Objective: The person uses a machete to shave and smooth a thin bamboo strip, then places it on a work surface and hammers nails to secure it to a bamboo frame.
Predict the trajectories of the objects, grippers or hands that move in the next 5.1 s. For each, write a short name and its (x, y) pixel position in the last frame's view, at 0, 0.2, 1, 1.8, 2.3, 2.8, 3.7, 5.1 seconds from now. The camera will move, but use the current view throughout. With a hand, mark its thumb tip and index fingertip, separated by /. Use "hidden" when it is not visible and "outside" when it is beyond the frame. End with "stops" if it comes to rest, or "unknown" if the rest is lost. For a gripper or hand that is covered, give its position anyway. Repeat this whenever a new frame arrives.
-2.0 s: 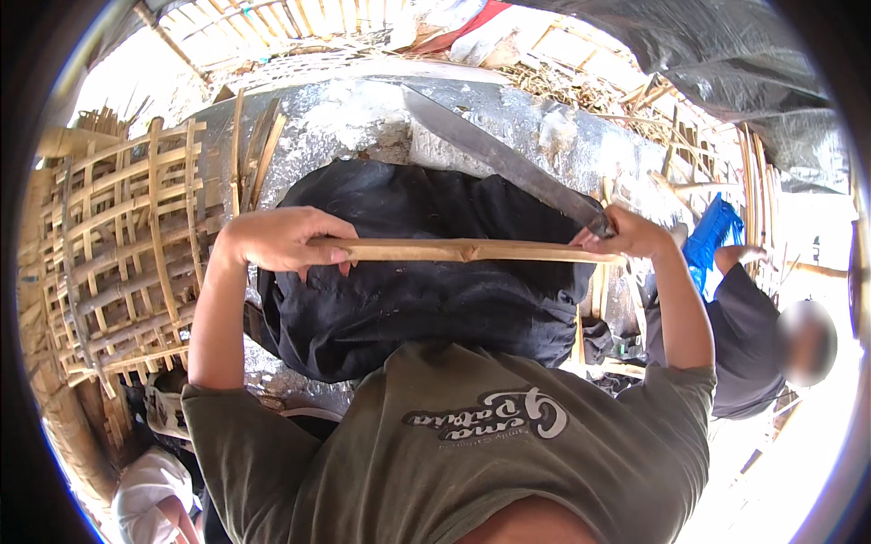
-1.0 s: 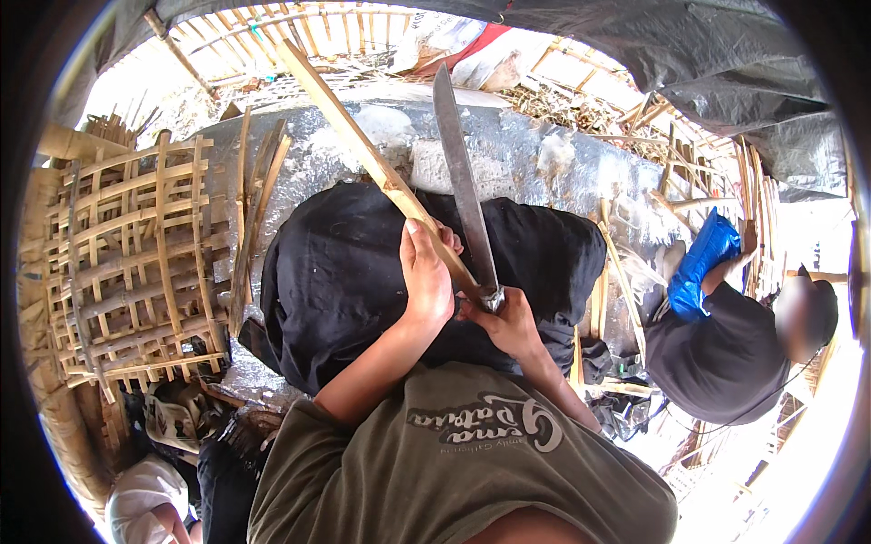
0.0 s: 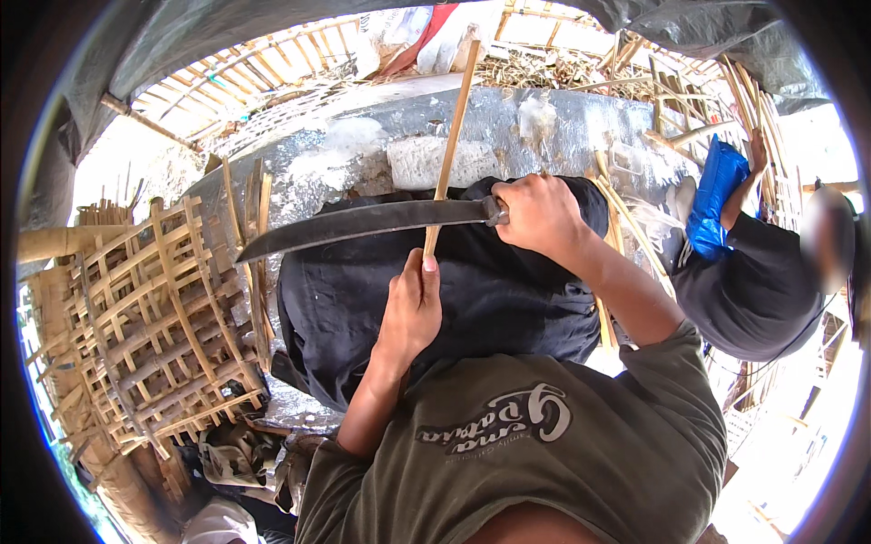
thin bamboo strip: (433, 231) (432, 228) (428, 224) (446, 230) (453, 218) (456, 221) (459, 229) (431, 220)
machete: (388, 216) (414, 177) (389, 204) (487, 57) (447, 112) (405, 183) (576, 69) (518, 64)
left hand: (431, 255)/(431, 273) (428, 264)/(427, 280) (424, 240)/(433, 258) (442, 255)/(439, 266) (453, 251)/(443, 252) (456, 254)/(442, 251) (457, 254)/(442, 249) (422, 244)/(429, 257)
right hand: (502, 215)/(507, 205) (527, 181)/(530, 174) (514, 209)/(513, 198) (565, 124)/(568, 121) (547, 144)/(552, 142) (525, 190)/(528, 180) (623, 108)/(627, 103) (576, 134)/(578, 134)

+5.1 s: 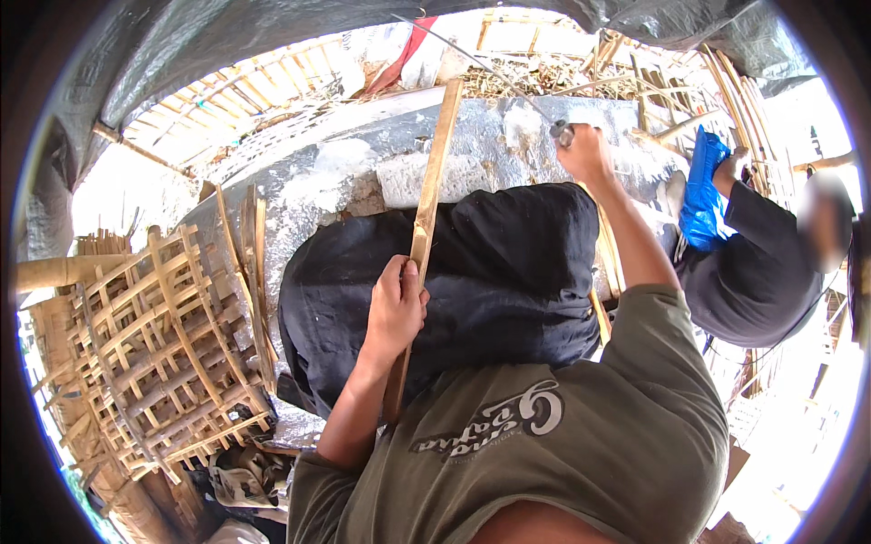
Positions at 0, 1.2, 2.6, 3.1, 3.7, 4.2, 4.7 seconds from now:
thin bamboo strip: (422, 238) (435, 255) (442, 251) (418, 249) (447, 262) (428, 275) (450, 263)
machete: (497, 75) (466, 141) (425, 165) (580, 114) (412, 167) (607, 61) (425, 141)
left hand: (414, 262)/(422, 274) (426, 285)/(428, 296) (426, 288)/(427, 288) (413, 277)/(414, 276) (438, 295)/(434, 295) (417, 310)/(413, 306) (441, 300)/(436, 296)
right hand: (559, 139)/(562, 139) (526, 151)/(532, 146) (533, 150)/(536, 139) (582, 125)/(588, 131) (532, 170)/(532, 159) (629, 114)/(635, 112) (541, 172)/(543, 165)

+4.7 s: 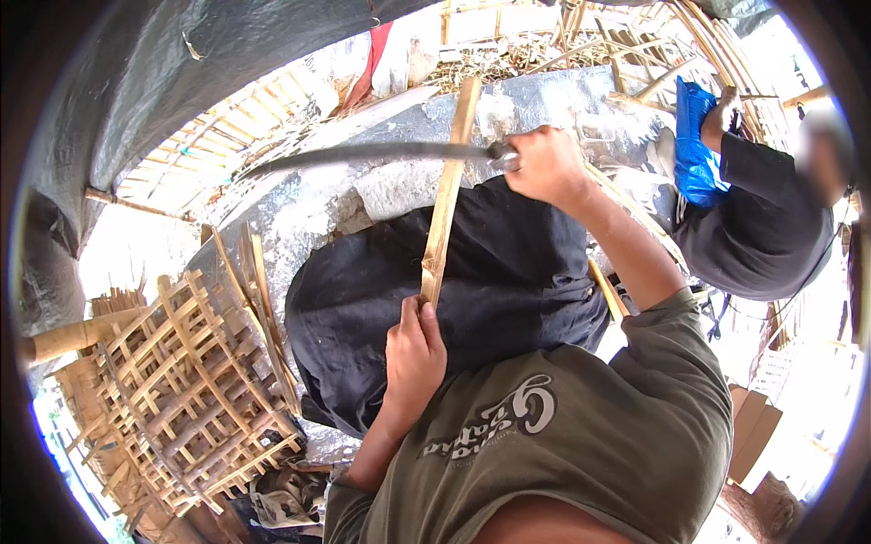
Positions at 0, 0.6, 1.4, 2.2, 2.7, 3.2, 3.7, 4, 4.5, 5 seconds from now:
thin bamboo strip: (433, 268) (437, 265) (435, 275) (404, 285) (445, 293) (450, 294) (452, 284) (453, 283) (453, 288) (446, 308)
machete: (392, 151) (410, 169) (394, 181) (470, 58) (392, 175) (411, 174) (532, 41) (497, 111) (415, 180) (579, 55)
left hand: (430, 306)/(425, 302) (438, 312)/(430, 311) (436, 310)/(439, 320) (409, 323)/(422, 331) (453, 330)/(442, 332) (456, 337)/(446, 339) (458, 329)/(446, 326) (463, 322)/(449, 321) (463, 334)/(447, 328) (455, 342)/(440, 340)
right hand: (513, 159)/(515, 151) (521, 137)/(519, 130) (515, 173)/(517, 166) (540, 137)/(552, 139) (512, 185)/(520, 178) (530, 163)/(530, 154) (601, 100)/(605, 94) (550, 142)/(556, 143) (526, 167)/(527, 154) (593, 93)/(598, 89)

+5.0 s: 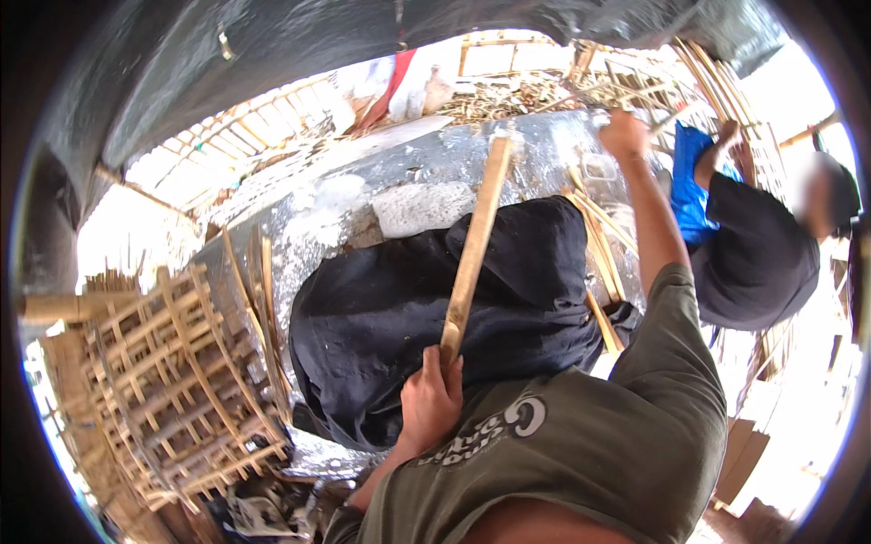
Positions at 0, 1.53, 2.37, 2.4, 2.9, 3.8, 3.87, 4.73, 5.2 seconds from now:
machete: (588, 99) (560, 158) (570, 202) (558, 209) (439, 169) (565, 109) (569, 110) (564, 113) (507, 116)
left hand: (461, 356)/(446, 353) (467, 347)/(453, 339) (455, 350)/(464, 354) (455, 350)/(464, 354) (464, 359)/(459, 364) (452, 350)/(445, 346) (450, 351)/(442, 346) (449, 365)/(444, 357) (448, 362)/(446, 357)
right hand: (598, 135)/(603, 132) (556, 167)/(562, 170) (556, 202)/(562, 204) (549, 211)/(555, 211) (533, 205)/(537, 203) (567, 189)/(576, 198) (572, 192)/(581, 201) (586, 215)/(594, 219) (573, 229)/(575, 221)

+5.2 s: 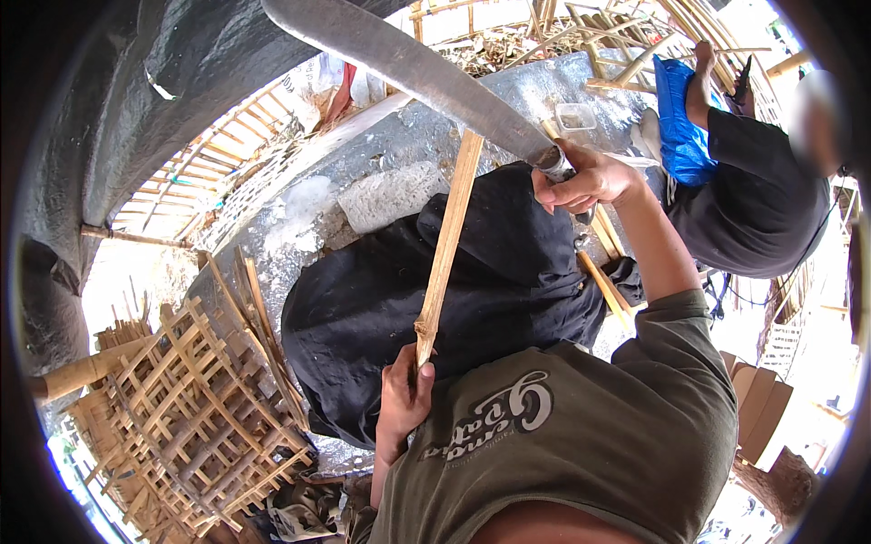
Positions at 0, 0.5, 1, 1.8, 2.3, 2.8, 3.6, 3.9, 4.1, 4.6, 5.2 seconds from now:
thin bamboo strip: (426, 329) (384, 289) (394, 289) (380, 197) (365, 193) (358, 202) (345, 211) stops
machete: (442, 84) (555, 99) (580, 202) (593, 215) (602, 221) hidden hidden hidden hidden hidden hidden
left hand: (431, 359)/(430, 352) (368, 316)/(410, 321) (381, 289)/(411, 293) (380, 237)/(362, 229) (359, 204)/(347, 191) (346, 223)/(341, 206) (314, 240)/(312, 224) stops
right hand: (542, 197)/(545, 187) (572, 181)/(586, 189) (593, 241)/(606, 243) (605, 248)/(617, 248) (607, 262)/(616, 253) (594, 187)/(601, 173) (432, 149)/(450, 151) (423, 155)/(444, 157) (418, 162)/(436, 156) (441, 204)/(423, 149) (440, 210)/(409, 157)

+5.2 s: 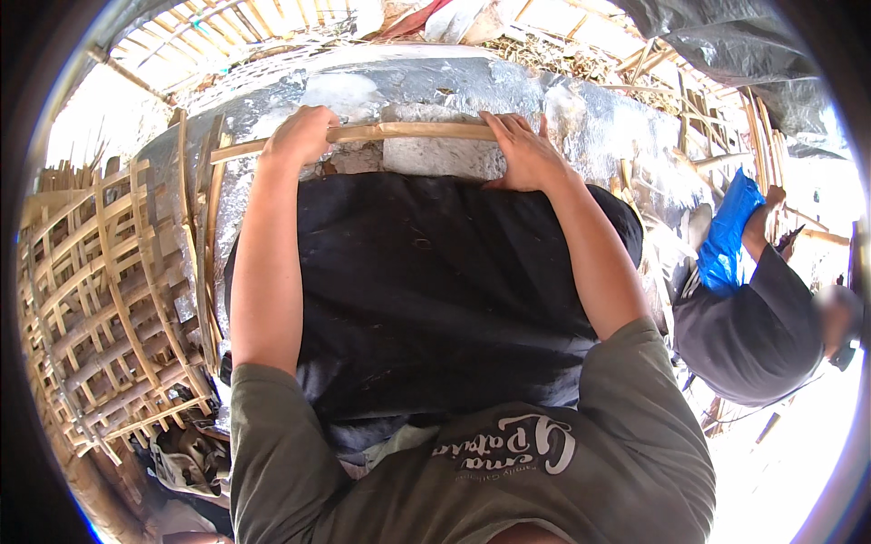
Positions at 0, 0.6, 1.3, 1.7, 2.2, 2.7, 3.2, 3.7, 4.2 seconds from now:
right hand: (488, 188)/(486, 113) (482, 172)/(474, 88) (444, 184)/(455, 108) (453, 204)/(464, 114) (455, 201)/(468, 111) (578, 110)/(575, 101) (562, 111)/(592, 89) (534, 130)/(544, 104) (488, 167)/(492, 107)

